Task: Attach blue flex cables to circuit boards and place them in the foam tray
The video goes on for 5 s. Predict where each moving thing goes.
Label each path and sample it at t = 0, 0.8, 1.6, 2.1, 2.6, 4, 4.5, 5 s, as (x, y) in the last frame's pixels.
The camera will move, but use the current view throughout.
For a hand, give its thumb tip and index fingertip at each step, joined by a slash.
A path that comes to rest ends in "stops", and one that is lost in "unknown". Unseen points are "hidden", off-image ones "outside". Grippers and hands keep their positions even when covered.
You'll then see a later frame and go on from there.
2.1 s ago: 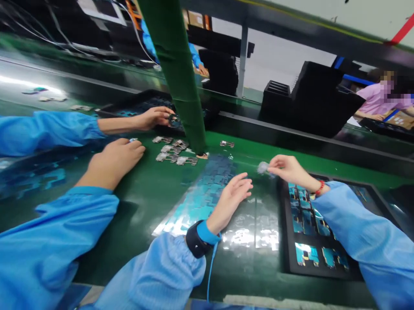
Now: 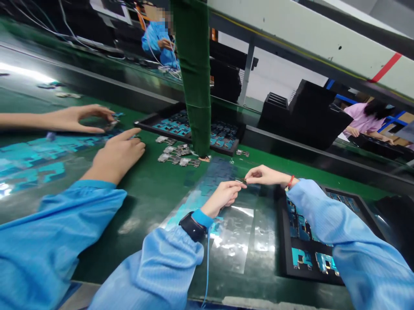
small circuit board: (243, 153) (255, 157) (249, 169) stops
blue flex piece: hidden (258, 190) hidden hidden (270, 195) hidden hidden (259, 194)
clear plastic backing sheet: (232, 239) (260, 220) (254, 238) (255, 230) stops
left hand: (244, 183)/(244, 188) (249, 189)/(248, 197) (253, 192)/(252, 198) unknown
right hand: (245, 179)/(246, 179) (254, 158)/(257, 159) (246, 195)/(243, 193) (246, 197)/(243, 194) (277, 172)/(273, 182) outside outside (411, 219)/outside

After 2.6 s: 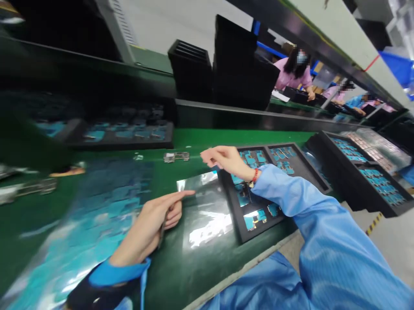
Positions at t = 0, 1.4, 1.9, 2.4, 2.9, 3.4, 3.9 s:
small circuit board: hidden hidden hidden (154, 238) (152, 244) (139, 234) (130, 242)
blue flex piece: (206, 181) hidden hidden (186, 187) (190, 189) (173, 182) (165, 182)
black foam tray of boards: (365, 168) (365, 164) (368, 161) (327, 132) (261, 117) (120, 94) (111, 103)
right hand: (203, 150)/(204, 165) (336, 157)/(341, 155) (337, 158)/(343, 155) (324, 148)/(327, 144) (249, 125)/(249, 121) (124, 124)/(125, 120) (130, 138)/(127, 133)

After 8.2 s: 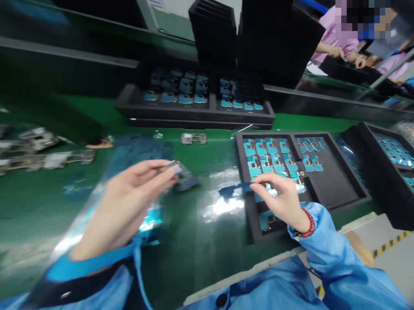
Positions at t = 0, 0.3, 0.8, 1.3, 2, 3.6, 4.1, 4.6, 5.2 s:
small circuit board: hidden (218, 191) (222, 209) (219, 196) (218, 192) (223, 196) stops
blue flex piece: (235, 189) (236, 184) (238, 184) (231, 192) (225, 197) stops
right hand: (252, 186)/(251, 186) (264, 183)/(257, 187) (259, 185)/(259, 186) (252, 189)/(254, 188) (245, 193)/(245, 193) stops

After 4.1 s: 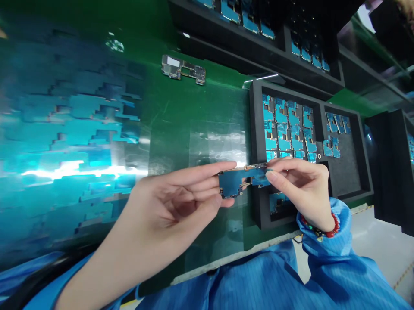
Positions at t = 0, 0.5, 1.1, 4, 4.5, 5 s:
small circuit board: (243, 179) (243, 179) (244, 178) (342, 153) (367, 158) (367, 158)
blue flex piece: (243, 181) (243, 181) (244, 179) (342, 153) (367, 158) (367, 158)
left hand: (232, 196)/(233, 170) (229, 198)/(238, 168) (234, 191)/(229, 166) (219, 169)/(218, 160) (131, 119)/(140, 119) (143, 126)/(150, 121)
right hand: (266, 176)/(269, 176) (266, 177)/(270, 176) (266, 177)/(268, 176) (335, 157)/(335, 146) (272, 199)/(268, 157) (217, 235)/(215, 185)

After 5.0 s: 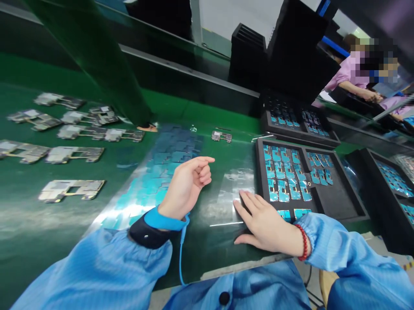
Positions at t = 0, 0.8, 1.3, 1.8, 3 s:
sheet of blue flex pieces: (154, 177) (170, 176) (168, 178) (166, 187) (167, 180)
left hand: (210, 163)/(213, 161) (171, 189)/(156, 171) (168, 199)/(157, 179) (186, 210)/(163, 189) (176, 210)/(175, 190)
right hand: (233, 247)/(232, 204) (248, 169)/(244, 154) (229, 153)/(226, 142) (194, 211)/(183, 174) (220, 232)/(197, 229)

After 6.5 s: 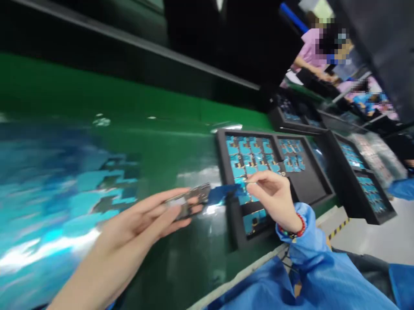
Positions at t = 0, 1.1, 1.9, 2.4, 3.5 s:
small circuit board: (190, 201) (194, 210) stops
blue flex piece: (225, 192) (205, 214) stops
left hand: (181, 205)/(185, 196) (193, 231)/(200, 200) (193, 230)/(197, 199) (194, 230)/(198, 200) (197, 219)/(196, 202)
right hand: (242, 188)/(244, 188) (224, 207)/(226, 202) (222, 203)/(225, 202) (221, 203)/(226, 201) (223, 206)/(224, 204)

